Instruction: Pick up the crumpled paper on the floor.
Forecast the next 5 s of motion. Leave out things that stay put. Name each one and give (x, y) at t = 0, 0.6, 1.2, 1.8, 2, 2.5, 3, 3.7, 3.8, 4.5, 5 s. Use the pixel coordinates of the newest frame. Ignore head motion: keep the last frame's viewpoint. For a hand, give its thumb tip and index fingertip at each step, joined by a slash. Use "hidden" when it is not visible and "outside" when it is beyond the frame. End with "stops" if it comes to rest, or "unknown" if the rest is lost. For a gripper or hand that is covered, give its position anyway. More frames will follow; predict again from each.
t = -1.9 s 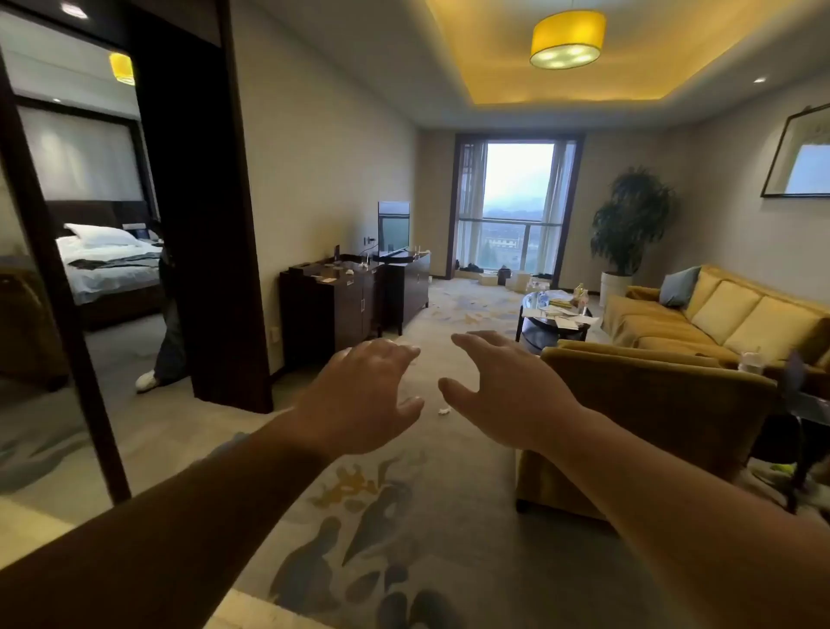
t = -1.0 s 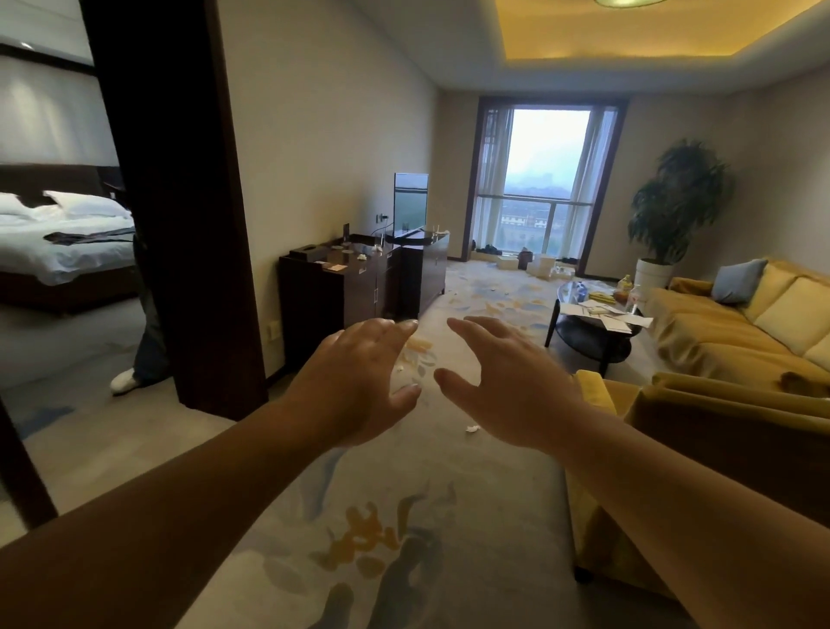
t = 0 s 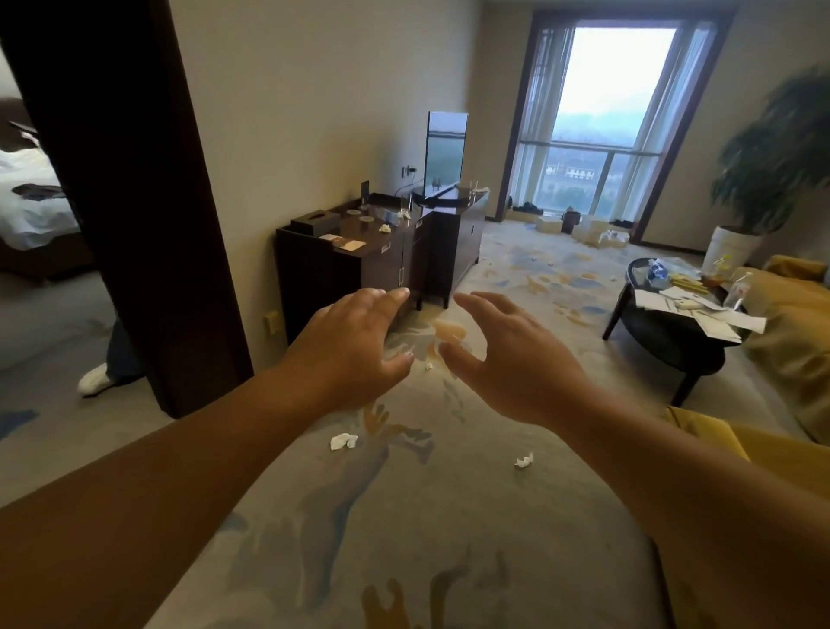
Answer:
left hand: (418, 347)/(407, 276) (400, 274)/(394, 243) (372, 297)/(369, 282) (361, 397)/(357, 386) (359, 427)/(354, 420) (355, 436)/(357, 435) (419, 370)/(417, 373) (497, 380)/(502, 383) (501, 391)/(504, 394) (495, 388)/(498, 391) (464, 326)/(465, 327)
right hand: (436, 339)/(453, 281) (405, 265)/(414, 246) (376, 287)/(383, 278) (373, 387)/(378, 382) (372, 411)/(376, 405) (376, 414)/(380, 408) (431, 368)/(438, 365) (513, 398)/(524, 403) (514, 416)/(525, 418) (508, 402)/(507, 406) (487, 333)/(482, 330)

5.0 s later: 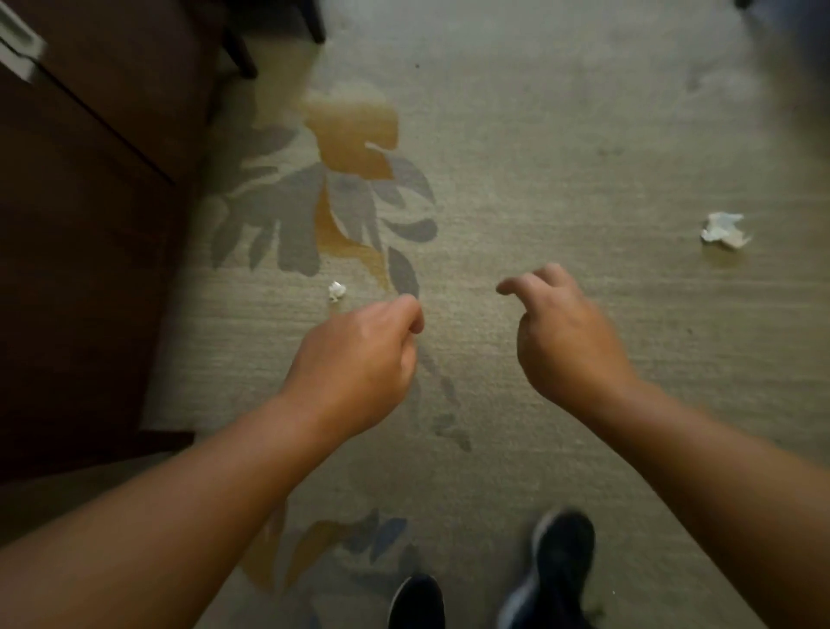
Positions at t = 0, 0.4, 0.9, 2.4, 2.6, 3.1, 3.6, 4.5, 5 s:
crumpled white paper: (724, 231) (724, 231) (724, 231) (724, 231) (724, 231) (707, 208) hidden hidden hidden
left hand: (410, 329)/(420, 324) (346, 242)/(357, 237) (338, 288)/(350, 280) (722, 129)/(709, 133) (721, 145)/(710, 149) (701, 139)/(692, 144) (649, 77)/(664, 64) unknown
right hand: (532, 303)/(498, 278) (478, 210)/(449, 189) (418, 235)/(400, 224) (751, 190)/(747, 173) (724, 219)/(732, 199) (713, 209)/(708, 213) (691, 61)/(674, 63) unknown

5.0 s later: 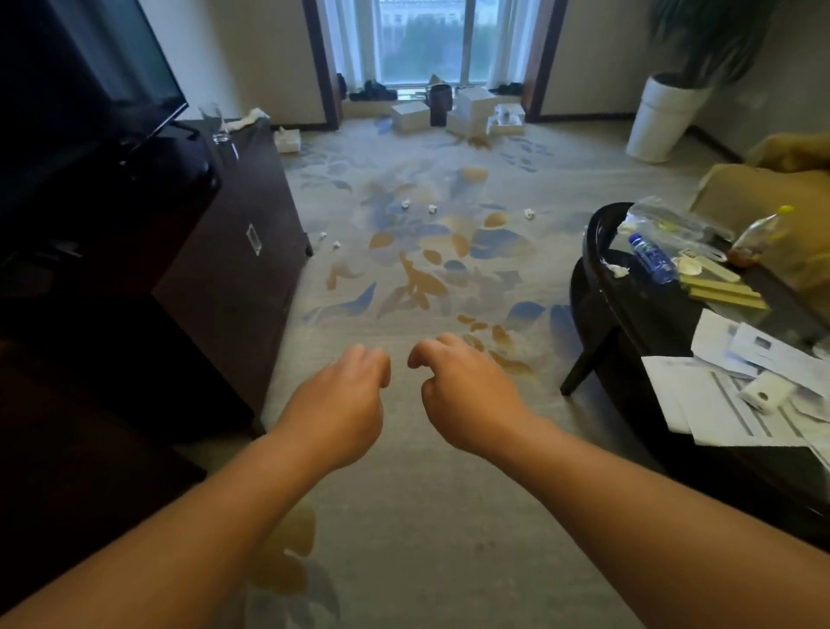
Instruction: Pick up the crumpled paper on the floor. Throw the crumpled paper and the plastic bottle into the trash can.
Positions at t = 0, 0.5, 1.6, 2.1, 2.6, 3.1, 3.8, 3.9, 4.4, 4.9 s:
crumpled white tissue: hidden hidden hidden (615, 271) (615, 271) (626, 247) (644, 193) (635, 203) hidden hidden
crumpled white tissue: (617, 270) (617, 270) (617, 270) (617, 270) (617, 270) (617, 270) (617, 270) (617, 270) (617, 270) (598, 279)
left hand: (368, 382)/(387, 376) (434, 236)/(450, 234) (579, 136)/(588, 133) (642, 182)/(645, 181) (621, 266)/(636, 260) (626, 251)/(630, 247) (654, 195)/(653, 198) (642, 207)/(640, 205) (621, 234)/(636, 230) (618, 239)/(624, 236)
right hand: (430, 370)/(407, 351) (482, 232)/(467, 223) (616, 138)/(612, 135) (677, 185)/(672, 181) (663, 232)/(666, 227) (658, 227)/(659, 223) (662, 174)/(667, 182) (659, 186)/(670, 193) (648, 233)/(667, 230) (639, 246)/(662, 239)

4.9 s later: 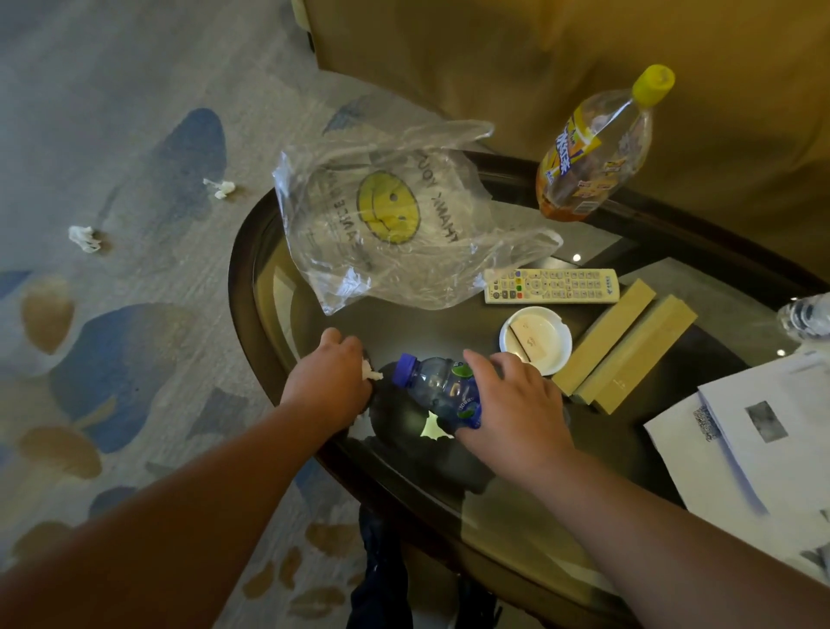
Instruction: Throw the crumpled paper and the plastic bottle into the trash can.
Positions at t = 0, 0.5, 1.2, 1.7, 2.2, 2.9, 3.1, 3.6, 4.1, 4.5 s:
crumpled white tissue: (370, 372) (360, 397) hidden hidden hidden hidden hidden hidden hidden hidden
plastic bottle with blue cap: (456, 392) (454, 393) (403, 486) hidden hidden hidden hidden hidden hidden hidden
left hand: (366, 380)/(362, 348) (363, 401)/(365, 385) unknown
right hand: (449, 421)/(464, 344) (449, 433)/(463, 364) unknown

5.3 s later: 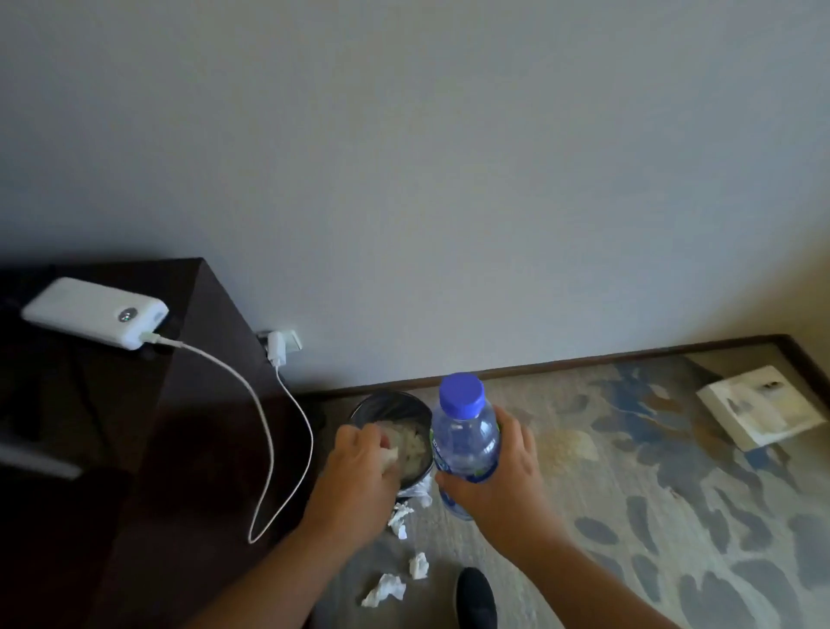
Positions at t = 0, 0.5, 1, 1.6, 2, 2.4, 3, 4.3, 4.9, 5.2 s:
crumpled white tissue: (388, 457) (390, 417) hidden hidden hidden hidden hidden hidden hidden hidden
plastic bottle with blue cap: (464, 444) (440, 428) (388, 448) stops
long crumpled white paper: (384, 590) (384, 590) (384, 590) (384, 590) (384, 590) (384, 590) (400, 558) (371, 611) outside outside
left hand: (395, 455)/(390, 445) (403, 419)/(375, 392) (380, 432)/(358, 408) (401, 500)/(383, 466) (416, 583)/(406, 544) (398, 607)/(395, 577) (390, 560)/(395, 546) (369, 619)/(369, 600) outside outside
right hand: (440, 475)/(474, 417) (429, 428)/(442, 382) (409, 425)/(420, 373) (417, 466)/(424, 435) (432, 556)/(439, 521) (436, 583)/(439, 556) (431, 570)/(433, 546) (397, 589)/(392, 586) outside outside

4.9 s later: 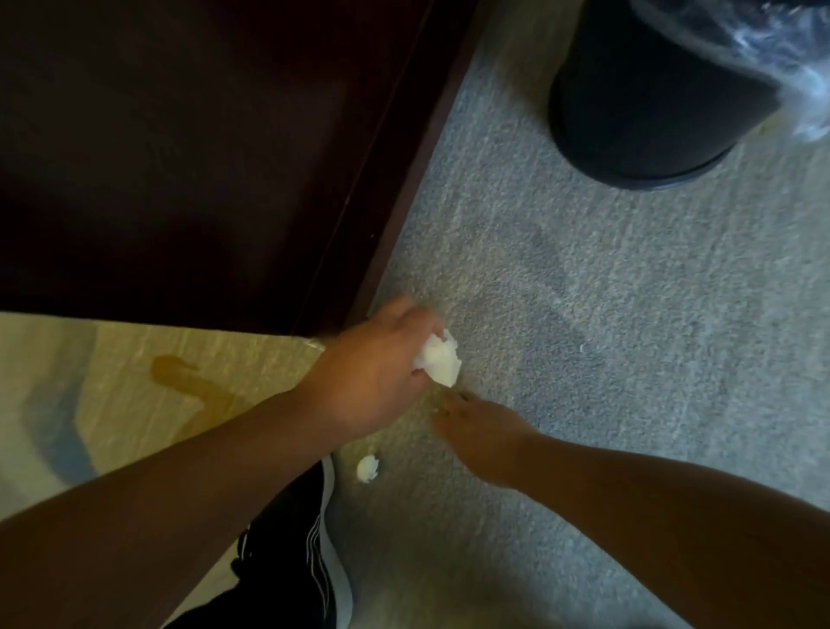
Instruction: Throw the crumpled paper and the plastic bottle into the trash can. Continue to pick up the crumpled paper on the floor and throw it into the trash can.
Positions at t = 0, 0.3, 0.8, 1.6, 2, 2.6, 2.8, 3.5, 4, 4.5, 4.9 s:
long crumpled white paper: (440, 358) (401, 447) (391, 489) (774, 38) outside outside outside hidden hidden hidden hidden
left hand: (423, 364)/(440, 335) (389, 450)/(398, 422) (383, 476)/(399, 440) outside outside unknown
right hand: (461, 433)/(435, 412) (436, 395)/(443, 387) (478, 373)/(461, 356) outside unknown

